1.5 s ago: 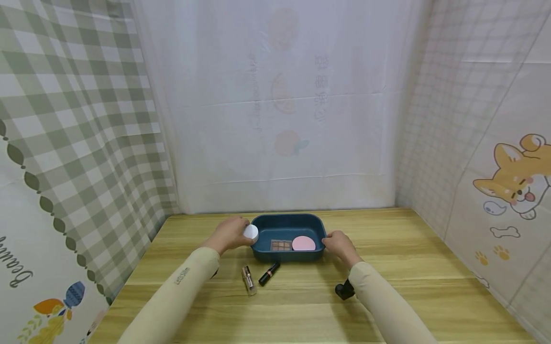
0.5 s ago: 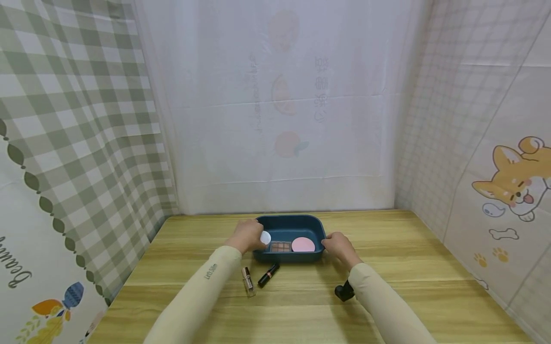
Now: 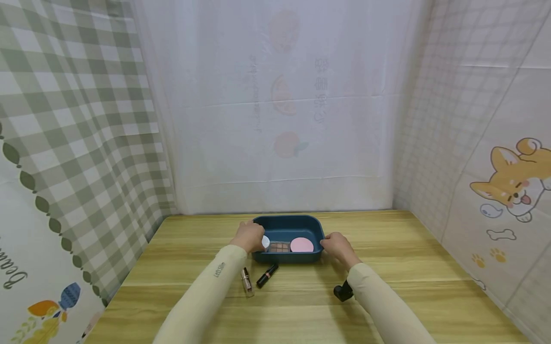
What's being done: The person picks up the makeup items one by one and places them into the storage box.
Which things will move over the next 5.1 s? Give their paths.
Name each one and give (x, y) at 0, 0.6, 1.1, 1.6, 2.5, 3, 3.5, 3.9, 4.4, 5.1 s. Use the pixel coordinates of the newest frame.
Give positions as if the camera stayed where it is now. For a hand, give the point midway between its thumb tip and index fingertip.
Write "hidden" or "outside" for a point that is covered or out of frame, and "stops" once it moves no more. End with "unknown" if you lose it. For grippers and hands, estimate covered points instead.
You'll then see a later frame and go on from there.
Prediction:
left hand: (268, 248) (269, 246) (268, 248) (265, 245) (245, 242) (240, 266) (246, 276) (247, 277) (243, 282) (235, 286)

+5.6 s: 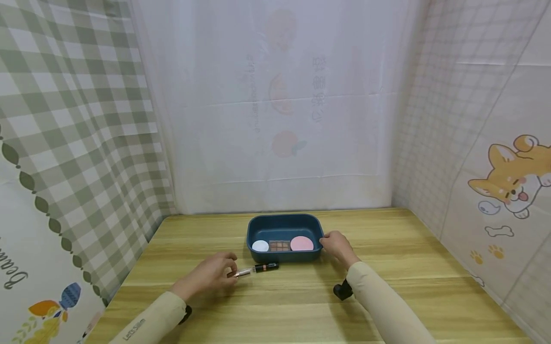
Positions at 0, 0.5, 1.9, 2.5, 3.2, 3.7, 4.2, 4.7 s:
clear and gold lipstick tube: (242, 273) (258, 258) (265, 232) stops
left hand: (239, 282) (254, 267) (264, 239) (265, 237) (266, 238) (265, 236) stops

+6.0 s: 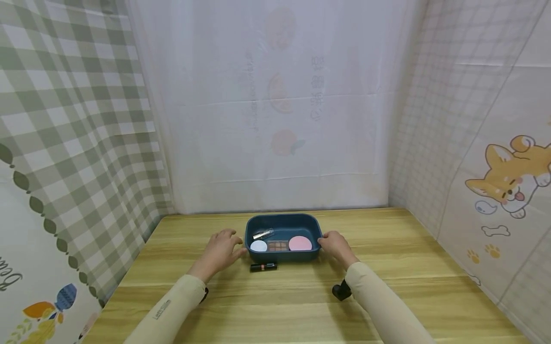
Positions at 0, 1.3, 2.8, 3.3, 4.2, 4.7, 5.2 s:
black lipstick tube: (263, 267) (264, 268) (259, 264) (263, 255) (270, 239) (274, 232) (279, 232)
left hand: (248, 249) (258, 275) (253, 268) (257, 259) (266, 243) (271, 236) (277, 234)

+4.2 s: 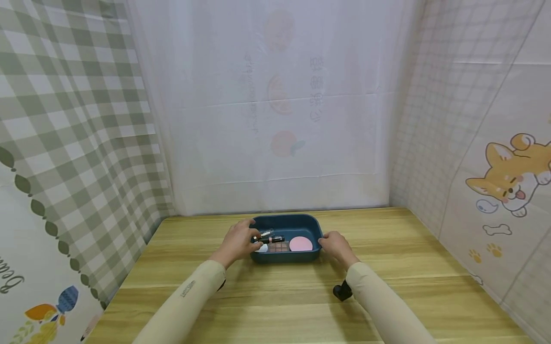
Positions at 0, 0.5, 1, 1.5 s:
black lipstick tube: (270, 240) (275, 233) (280, 232) (279, 238)
left hand: (266, 244) (271, 237) (277, 235) (278, 237)

